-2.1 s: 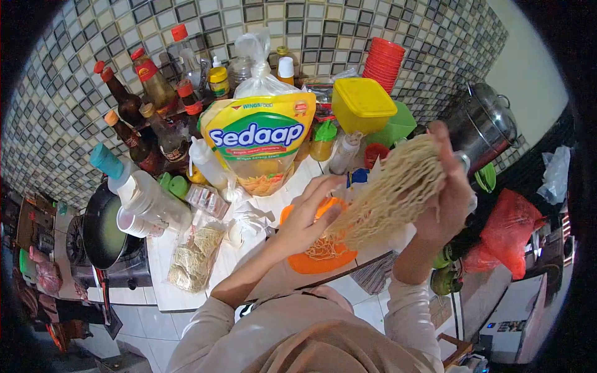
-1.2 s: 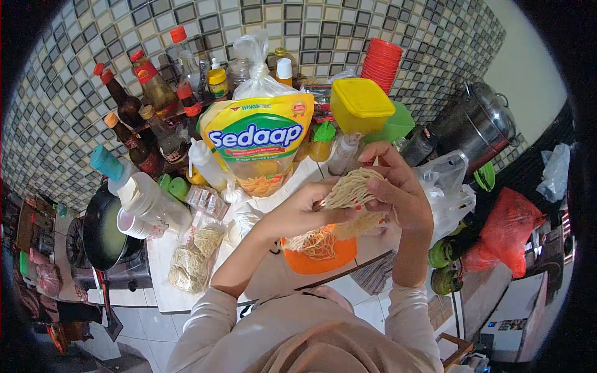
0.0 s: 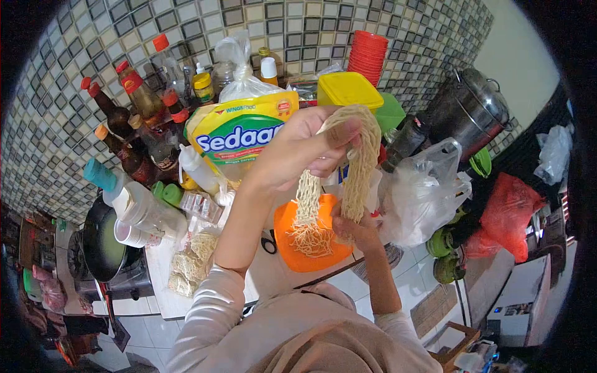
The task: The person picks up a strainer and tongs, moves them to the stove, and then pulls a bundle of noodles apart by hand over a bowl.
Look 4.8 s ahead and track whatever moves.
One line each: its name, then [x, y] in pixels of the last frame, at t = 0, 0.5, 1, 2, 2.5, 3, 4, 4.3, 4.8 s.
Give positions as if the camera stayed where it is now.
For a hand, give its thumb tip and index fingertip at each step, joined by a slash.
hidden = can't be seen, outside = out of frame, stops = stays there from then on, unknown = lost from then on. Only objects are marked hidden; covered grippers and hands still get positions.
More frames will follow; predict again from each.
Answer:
bundle of long pale yellow noodles: [362, 149] [337, 140] [316, 143] [346, 157] [341, 158] [330, 167] [349, 180] [350, 178] [335, 177]
left hand: [354, 119]/[352, 142] [306, 89]/[319, 116] [277, 77]/[295, 102] [340, 122]/[344, 141] [333, 113]/[333, 139] [328, 113]/[323, 143] [351, 179]/[360, 176] [348, 169]/[359, 168] [338, 148]/[339, 161]
right hand: [336, 220]/[334, 211] [355, 215]/[339, 213] [333, 229]/[325, 224] [340, 215]/[333, 205] [343, 220]/[333, 226] [330, 237]/[330, 225] [338, 214]/[341, 202] [331, 218]/[330, 212] [324, 228]/[317, 223]

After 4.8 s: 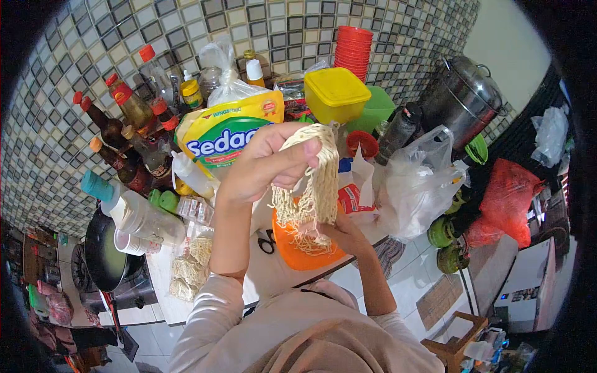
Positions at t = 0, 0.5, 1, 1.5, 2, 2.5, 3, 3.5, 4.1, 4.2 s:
bundle of long pale yellow noodles: [322, 173] [320, 163] [316, 163] [321, 172] [317, 170] [317, 178] [313, 159] [340, 151] [375, 159] [374, 159]
left hand: [315, 142]/[319, 155] [302, 131]/[312, 145] [287, 109]/[304, 143] [302, 122]/[312, 155] [298, 123]/[301, 154] [313, 136]/[322, 158] [315, 169]/[318, 174] [313, 199]/[314, 204] [309, 207]/[305, 219] [310, 212]/[306, 222]
right hand: [317, 224]/[309, 220] [313, 229]/[309, 223] [319, 236]/[317, 216] [332, 191]/[333, 162] [356, 166]/[360, 157] [313, 185]/[319, 139] [324, 167]/[325, 147] [370, 141]/[350, 124] [427, 124]/[410, 106] [430, 129]/[411, 109]

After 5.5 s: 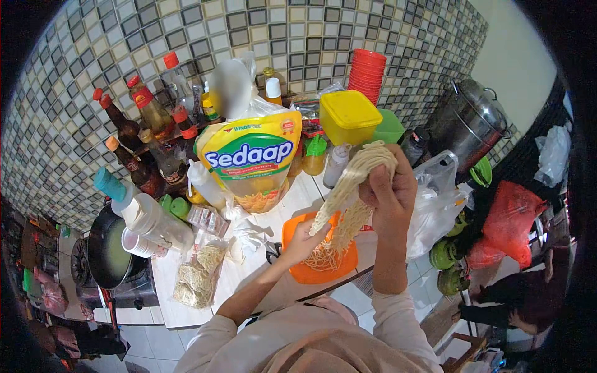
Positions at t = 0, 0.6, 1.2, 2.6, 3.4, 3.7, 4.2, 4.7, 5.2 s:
bundle of long pale yellow noodles: [354, 177] [333, 196] [340, 197] [306, 184] [340, 208] [345, 199] [339, 192] [339, 181] [323, 169]
left hand: [328, 229]/[332, 224] [328, 264]/[323, 189] [341, 196]/[345, 194] [251, 136]/[300, 141] [345, 187]/[353, 193] [339, 179]/[349, 184] [309, 165]/[333, 155] [297, 144]/[333, 134] [264, 115]/[310, 132]
right hand: [375, 165]/[368, 156] [338, 200]/[338, 181] [337, 218]/[334, 207] [330, 248]/[330, 240] [331, 232]/[330, 219] [334, 237]/[333, 226] [331, 240]/[328, 234] [322, 239]/[321, 235] [315, 250]/[317, 245]

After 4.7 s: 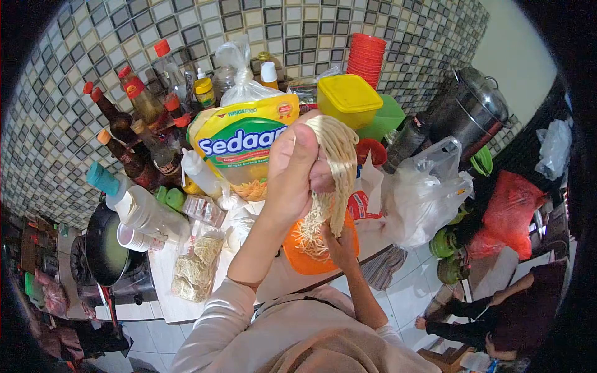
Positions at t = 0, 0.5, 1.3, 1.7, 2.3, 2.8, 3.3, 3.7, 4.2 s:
bundle of long pale yellow noodles: [340, 166] [322, 153] [290, 166] [311, 178] [263, 168] [210, 163] [234, 162] [307, 170] [255, 173]
left hand: [294, 123]/[334, 113] [257, 93]/[309, 111] [234, 115]/[297, 101] [272, 128]/[320, 148] [188, 124]/[242, 140] [139, 126]/[160, 140] [166, 114]/[190, 128] [255, 123]/[303, 141] [178, 143]/[230, 165]
right hand: [322, 228]/[321, 223] [315, 239]/[317, 234] [334, 238]/[331, 232] [329, 237]/[334, 212] [322, 234]/[319, 220] [348, 223]/[346, 234] [330, 228]/[334, 207] [311, 233]/[308, 217] [325, 234]/[325, 216]

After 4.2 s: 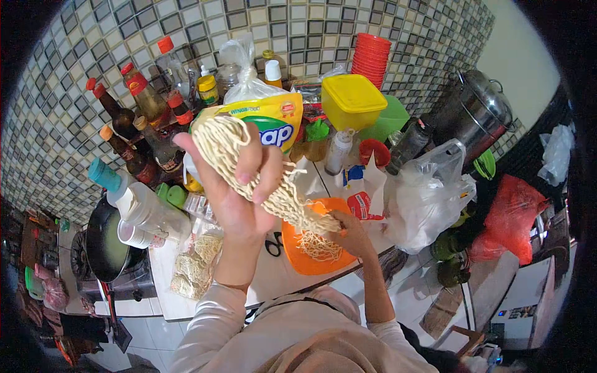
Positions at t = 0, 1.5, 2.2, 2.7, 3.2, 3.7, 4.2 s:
bundle of long pale yellow noodles: [257, 173] [339, 198] [329, 189] [345, 186] [361, 173] [368, 182] [360, 177]
left hand: [178, 141]/[231, 163] [349, 199]/[340, 175] [327, 196]/[324, 190] [325, 213]/[318, 220] [319, 210]/[321, 221] [322, 215]/[327, 222] [312, 205]/[323, 212]
right hand: [326, 235]/[327, 217] [336, 209]/[340, 156] [333, 204]/[332, 187] [353, 177]/[346, 171] [403, 132]/[378, 136] [417, 125]/[394, 126] [400, 139]/[377, 128]

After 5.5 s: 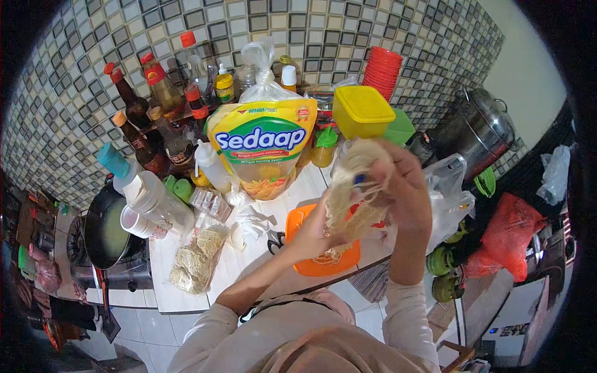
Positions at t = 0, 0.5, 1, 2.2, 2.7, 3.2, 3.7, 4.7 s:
bundle of long pale yellow noodles: [353, 182] [372, 173] [404, 163] [358, 187] [362, 185] [361, 184] [359, 172] [336, 156]
left hand: [348, 222]/[347, 197] [334, 232]/[340, 223] [333, 236]/[331, 235] [367, 215]/[364, 178] [363, 207]/[367, 181] [362, 193]/[364, 187] [361, 159]/[366, 154] [324, 87]/[342, 119]
right hand: [382, 164]/[361, 150] [404, 140]/[391, 129] [459, 132]/[432, 112] [363, 205]/[358, 176] [367, 207]/[362, 172] [359, 212]/[357, 170] [323, 230]/[323, 218] [332, 239]/[334, 239]

